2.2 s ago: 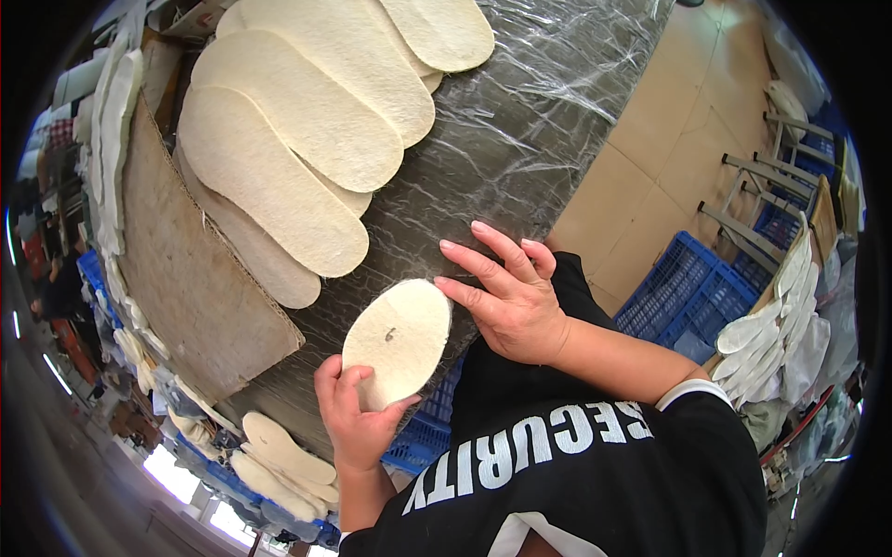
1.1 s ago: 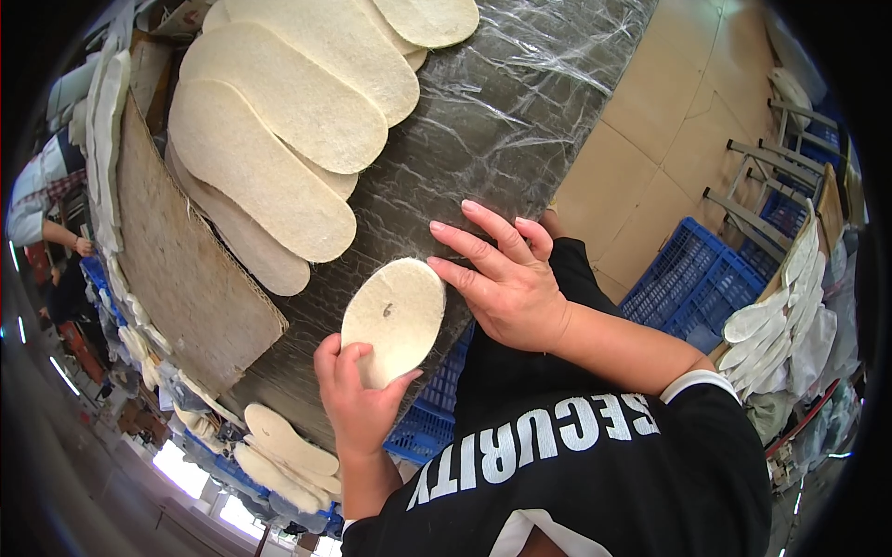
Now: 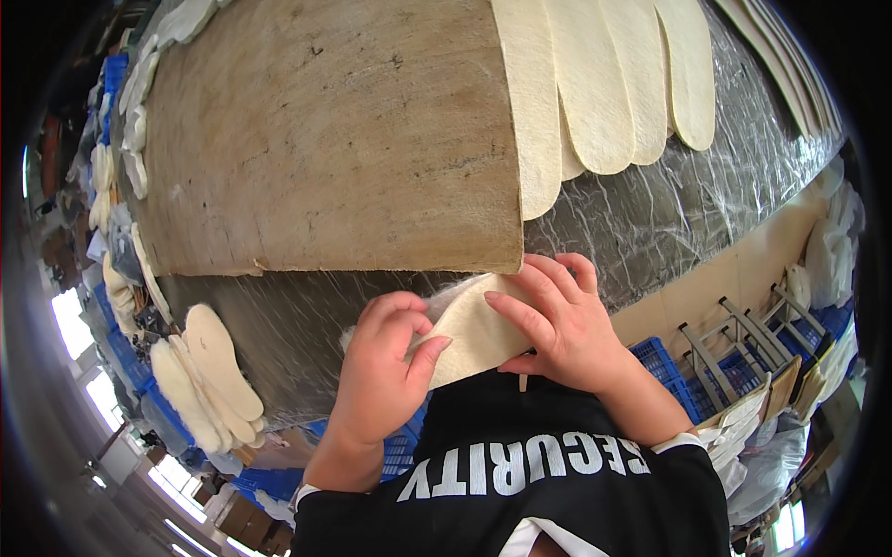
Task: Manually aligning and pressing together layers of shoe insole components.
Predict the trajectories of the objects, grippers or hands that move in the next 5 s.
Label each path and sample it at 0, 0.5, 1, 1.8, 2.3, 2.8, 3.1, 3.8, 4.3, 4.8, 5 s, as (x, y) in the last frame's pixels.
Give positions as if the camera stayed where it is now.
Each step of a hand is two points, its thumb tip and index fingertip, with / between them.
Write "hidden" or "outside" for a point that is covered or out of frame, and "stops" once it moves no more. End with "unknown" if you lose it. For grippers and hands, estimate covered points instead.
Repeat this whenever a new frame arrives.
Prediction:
cream felt insole with white fleece layer: (467, 338) (470, 332) (475, 328) (480, 329) (484, 325) (471, 316) (460, 302) (457, 291) (473, 309) (465, 314) (462, 313)
left hand: (443, 342)/(422, 329) (444, 322)/(426, 319) (441, 320)/(424, 319) (450, 313)/(437, 309) (456, 307)/(442, 302) (438, 288)/(425, 289) (428, 276)/(416, 280) (382, 335)/(374, 324) (350, 327)/(361, 321) (395, 331)/(401, 330) (392, 334)/(397, 334)
right hand: (516, 370)/(487, 297) (505, 391)/(503, 360) (456, 398)/(432, 370) (459, 408)/(436, 385) (461, 412)/(437, 386) (438, 410)/(417, 378) (455, 418)/(442, 398) (479, 292)/(484, 226) (442, 363)/(381, 331) (464, 357)/(397, 315) (465, 352)/(400, 307)

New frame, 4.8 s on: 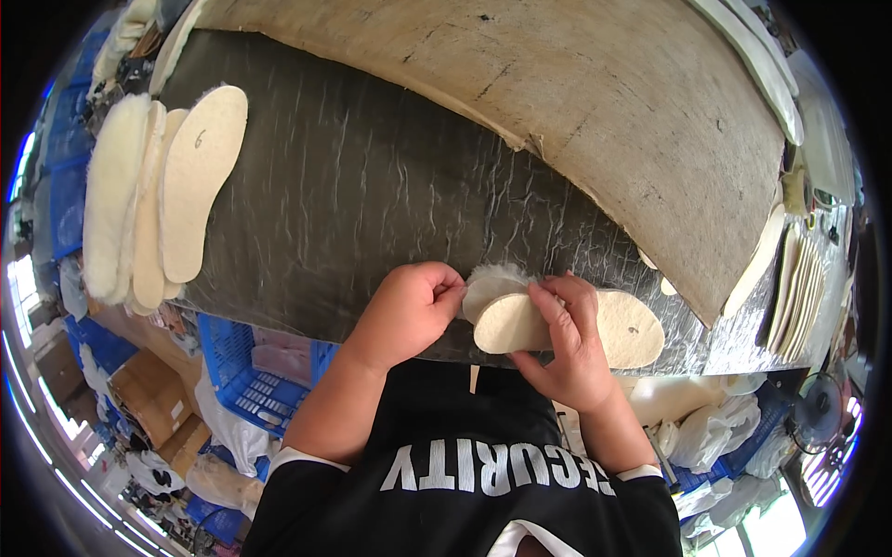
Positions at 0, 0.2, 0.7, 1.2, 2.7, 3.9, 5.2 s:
cream felt insole with white fleece layer: (564, 323) (565, 321) (568, 320) (569, 320) (561, 342) (568, 344) (592, 348)
left hand: (461, 292)/(462, 294) (461, 294)/(464, 297) (472, 298)/(478, 300) (478, 304)/(480, 304) (517, 361)/(513, 333) (507, 394)/(507, 334) (574, 394)/(546, 398)
right hand: (518, 354)/(527, 289) (519, 350)/(529, 284) (521, 347)/(536, 280) (518, 346)/(535, 279) (555, 360)/(564, 355) (555, 365)/(562, 357) (572, 383)/(566, 341)

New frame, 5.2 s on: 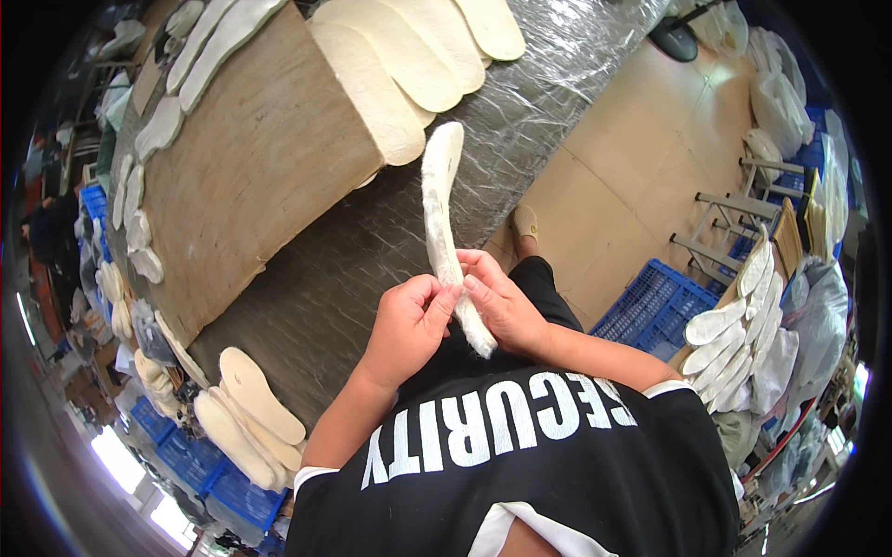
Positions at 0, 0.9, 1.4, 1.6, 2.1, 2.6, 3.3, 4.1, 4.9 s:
cream felt insole with white fleece layer: (442, 244) (438, 252) (457, 263) (469, 269) (498, 271) (530, 230) (493, 322) (441, 365) (417, 379)
left hand: (453, 287)/(453, 307) (445, 300)/(450, 302) (456, 290)/(474, 289) (464, 289)/(478, 288) (488, 292)/(505, 289) (527, 251)/(530, 241) (428, 300)/(432, 286) (395, 374)/(385, 364) (390, 386)/(384, 386)
right hand: (463, 277)/(445, 255) (470, 280)/(440, 267) (510, 313)/(480, 280) (506, 351)/(510, 281) (535, 323)/(542, 291) (547, 200)/(503, 153) (437, 281)/(439, 290) (401, 354)/(411, 353) (423, 401)/(416, 370)

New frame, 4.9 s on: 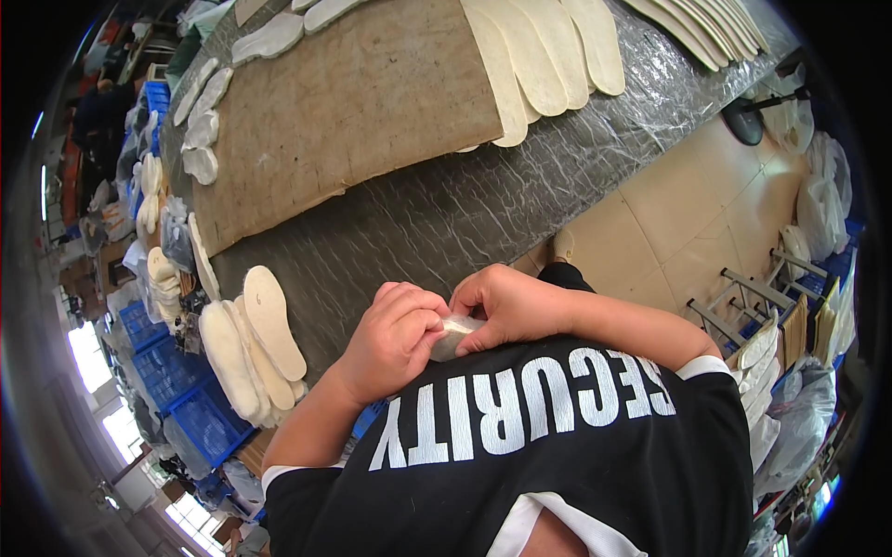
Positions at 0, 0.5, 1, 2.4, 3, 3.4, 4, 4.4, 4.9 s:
cream felt insole with white fleece layer: (463, 334) (442, 336) (458, 330) (532, 306) (509, 285) (520, 264) (481, 299) hidden hidden
left hand: (436, 334)/(434, 330) (444, 343)/(433, 321) (438, 323)/(435, 326) (458, 294)/(461, 287) (469, 317)/(451, 294) (460, 299)/(453, 296) (455, 311)/(451, 318) (461, 325)/(456, 333) (485, 316)/(478, 319)
right hand: (462, 357)/(459, 328) (453, 349)/(458, 332) (469, 337)/(469, 313) (465, 281)/(463, 287) (512, 296)/(515, 288) (508, 280)/(508, 274) (478, 291)/(481, 281) (482, 301)/(480, 293) (497, 293)/(503, 281)

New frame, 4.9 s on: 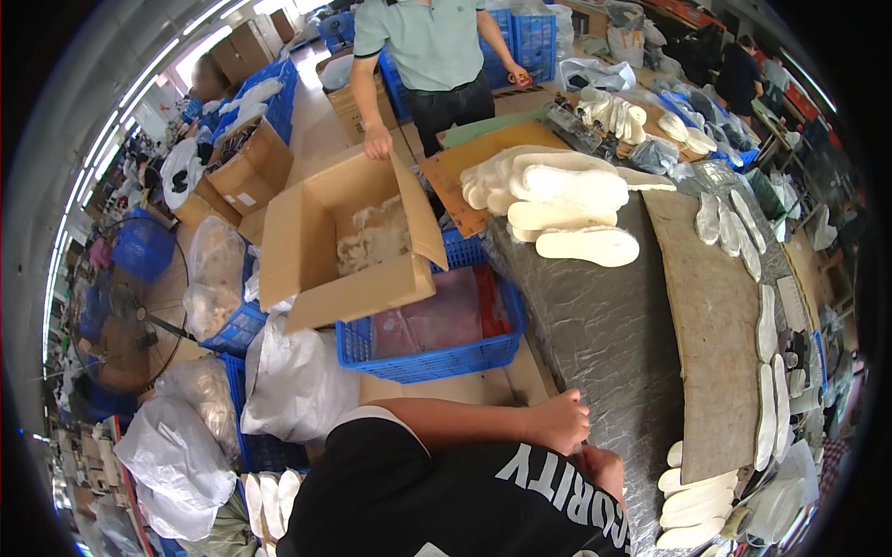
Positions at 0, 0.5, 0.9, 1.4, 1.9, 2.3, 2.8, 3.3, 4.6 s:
cream felt insole with white fleece layer: hidden hidden hidden hidden (634, 415) (629, 435) (620, 437) (620, 440) (619, 417)
left hand: (568, 449)/(566, 443) (569, 456)/(565, 453) (570, 454)/(566, 452) (580, 452)/(577, 446) (648, 388)/(673, 358) (634, 420)/(655, 417) (625, 402)/(637, 401) (609, 440)/(634, 432) (605, 379)/(632, 354)
right hand: (575, 457)/(583, 463) (575, 465)/(582, 470) (579, 466)/(582, 466) (579, 468)/(585, 460) (610, 438)/(632, 396) (604, 437)/(631, 393) (593, 448)/(633, 394) (636, 482)/(602, 398) (614, 475)/(632, 465)

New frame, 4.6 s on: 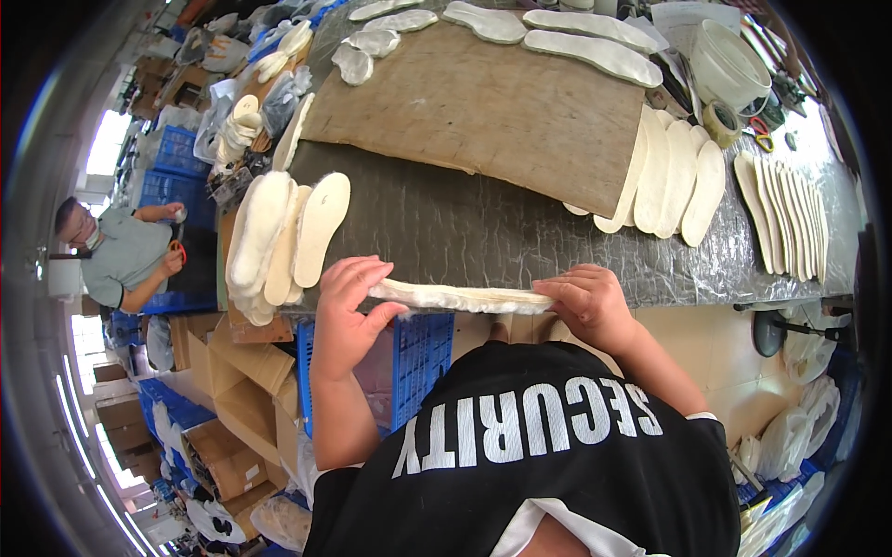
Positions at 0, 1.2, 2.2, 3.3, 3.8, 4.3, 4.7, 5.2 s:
cream felt insole with white fleece layer: (463, 298) (505, 310) (519, 283) (543, 288) (526, 272) (387, 290) (274, 233) (280, 221)
left hand: (406, 307)/(389, 266) (470, 311)/(464, 292) (419, 280)/(430, 269) (521, 338)/(509, 276) (468, 278)/(473, 271) (422, 293)/(432, 264) (312, 256)/(292, 235) (454, 248)/(456, 278)
right hand: (548, 309)/(540, 290) (505, 316)/(503, 306) (532, 297)/(509, 282) (553, 275)/(543, 269) (563, 273)/(553, 259) (473, 317)/(443, 311) (477, 308)/(455, 293) (452, 259)/(448, 249)

